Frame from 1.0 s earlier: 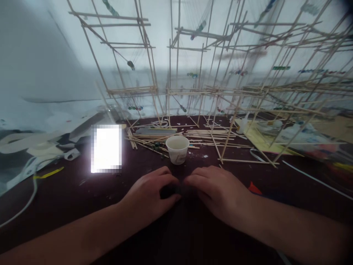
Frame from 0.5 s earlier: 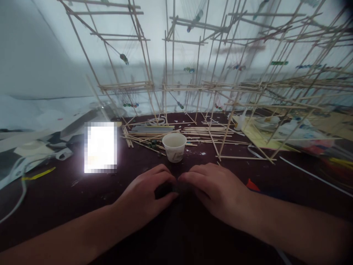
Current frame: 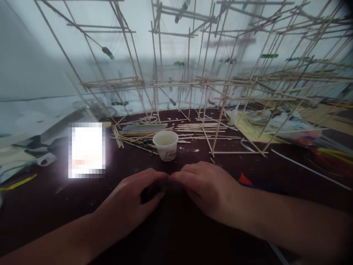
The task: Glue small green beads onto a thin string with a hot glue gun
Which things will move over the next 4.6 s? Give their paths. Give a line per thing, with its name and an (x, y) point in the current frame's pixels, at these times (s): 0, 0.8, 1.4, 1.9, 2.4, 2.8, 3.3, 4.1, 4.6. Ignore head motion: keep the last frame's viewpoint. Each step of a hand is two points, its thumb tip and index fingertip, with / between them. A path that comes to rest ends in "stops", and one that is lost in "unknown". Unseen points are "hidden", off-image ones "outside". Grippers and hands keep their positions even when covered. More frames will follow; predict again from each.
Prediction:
short strand of green glass beads: (156, 188) (151, 190) (147, 189) (149, 189) (152, 188) (151, 187) (148, 186) (145, 183) (140, 182)
left hand: (161, 190)/(171, 184) (161, 188)/(172, 178) (159, 184)/(167, 174) (159, 186)/(168, 176) (160, 187)/(170, 179) (159, 186)/(169, 176) (157, 184)/(168, 174) (157, 182)/(164, 172) (151, 177)/(154, 169)
right hand: (187, 183)/(168, 183) (187, 186)/(174, 191) (185, 190)/(176, 196) (179, 182)/(167, 186) (172, 190)/(162, 195) (175, 190)/(168, 191) (173, 189)/(168, 188) (170, 189)/(163, 186) (175, 184)/(169, 184)

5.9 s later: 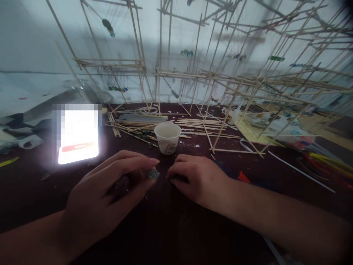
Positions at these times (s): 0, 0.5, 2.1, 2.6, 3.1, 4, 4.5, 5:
short strand of green glass beads: (141, 177) (140, 179) (130, 168) (129, 167) (126, 175) (142, 172) (143, 172) (145, 172)
left hand: (148, 174)/(157, 164) (147, 176)/(157, 167) (134, 169)/(135, 155) (135, 164)/(140, 153) (135, 170)/(142, 162) (143, 171)/(151, 158) (145, 173)/(153, 159) (146, 172)/(153, 157)

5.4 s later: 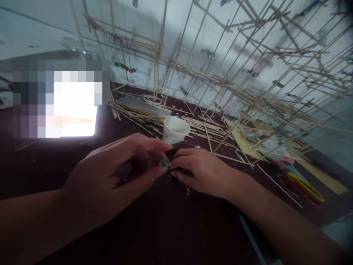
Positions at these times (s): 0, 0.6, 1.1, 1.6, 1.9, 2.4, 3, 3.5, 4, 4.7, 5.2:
left hand: (157, 162)/(168, 150) (157, 163)/(168, 151) (159, 163)/(168, 150) (159, 164)/(168, 151) (160, 163)/(170, 150) (160, 163)/(169, 151) (159, 164)/(170, 152) (158, 161)/(166, 149) (160, 163)/(170, 149) (160, 165)/(171, 153) (161, 164)/(173, 158)
right hand: (173, 172)/(168, 173) (172, 172)/(170, 175) (173, 175)/(166, 176) (170, 173)/(169, 176) (173, 172)/(168, 177) (172, 174)/(169, 177) (174, 169)/(168, 174) (180, 163)/(169, 159) (163, 182)/(164, 172) (162, 178)/(165, 170) (158, 178)/(164, 170)

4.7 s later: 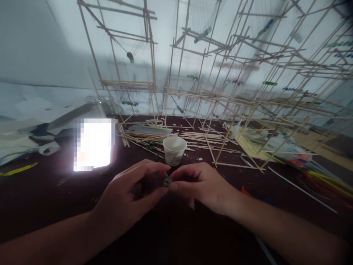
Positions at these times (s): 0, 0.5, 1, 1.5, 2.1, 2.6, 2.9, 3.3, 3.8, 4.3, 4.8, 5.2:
short strand of green glass beads: (159, 183) (156, 184) (154, 186) (147, 170) (152, 134) (154, 142) (153, 145) stops
left hand: (163, 183)/(169, 172) (163, 182)/(171, 176) (163, 184)/(172, 181) (156, 168)/(160, 162) (161, 132)/(160, 126) (160, 136)/(160, 129) (119, 162)/(116, 167) (92, 213)/(97, 222) (129, 192)/(123, 200) (167, 195)/(162, 204) (160, 185)/(159, 195) (146, 172)/(146, 180)
right hand: (162, 194)/(167, 187) (159, 195)/(166, 187) (159, 189)/(168, 193) (171, 178)/(169, 177) (189, 159)/(181, 156) (189, 161)/(182, 158) (190, 167)/(182, 162) (189, 172)/(179, 167) (186, 177)/(178, 169) (160, 228)/(150, 176) (158, 207)/(153, 184) (169, 188)/(162, 174)

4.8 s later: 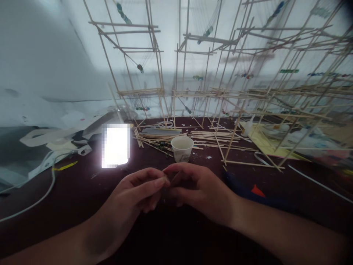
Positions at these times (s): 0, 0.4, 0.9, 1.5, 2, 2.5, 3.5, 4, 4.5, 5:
left hand: (167, 178)/(167, 187) (155, 167)/(155, 174) (165, 183)/(163, 180) (160, 184)/(158, 189) (157, 181)/(154, 184) (151, 172)/(147, 175) (133, 147)/(166, 150) (104, 144)/(162, 147) (108, 143)/(161, 146) (84, 146)/(162, 151)
right hand: (165, 197)/(161, 178) (175, 181)/(169, 169) (177, 184)/(170, 172) (179, 186)/(170, 175) (180, 183)/(171, 173) (181, 183)/(172, 173) (180, 184)/(169, 168) (178, 191)/(163, 180) (179, 194)/(163, 185) (180, 200)/(165, 204)

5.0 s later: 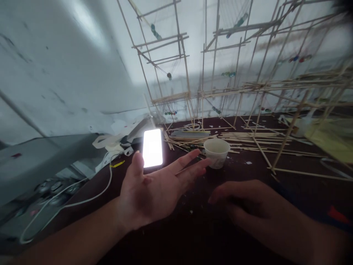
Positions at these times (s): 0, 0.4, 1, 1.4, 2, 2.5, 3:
left hand: (142, 148)/(201, 153) (138, 148)/(200, 152) (216, 190)/(219, 190) (218, 201)/(214, 211) (200, 190)/(196, 197) (205, 195)/(202, 206) (210, 198)/(205, 208)
right hand: (224, 207)/(206, 209) (223, 210)/(205, 211) (217, 199)/(200, 182) (217, 199)/(201, 177) (263, 136)/(211, 150) (214, 209)/(215, 193) (215, 209)/(220, 195)

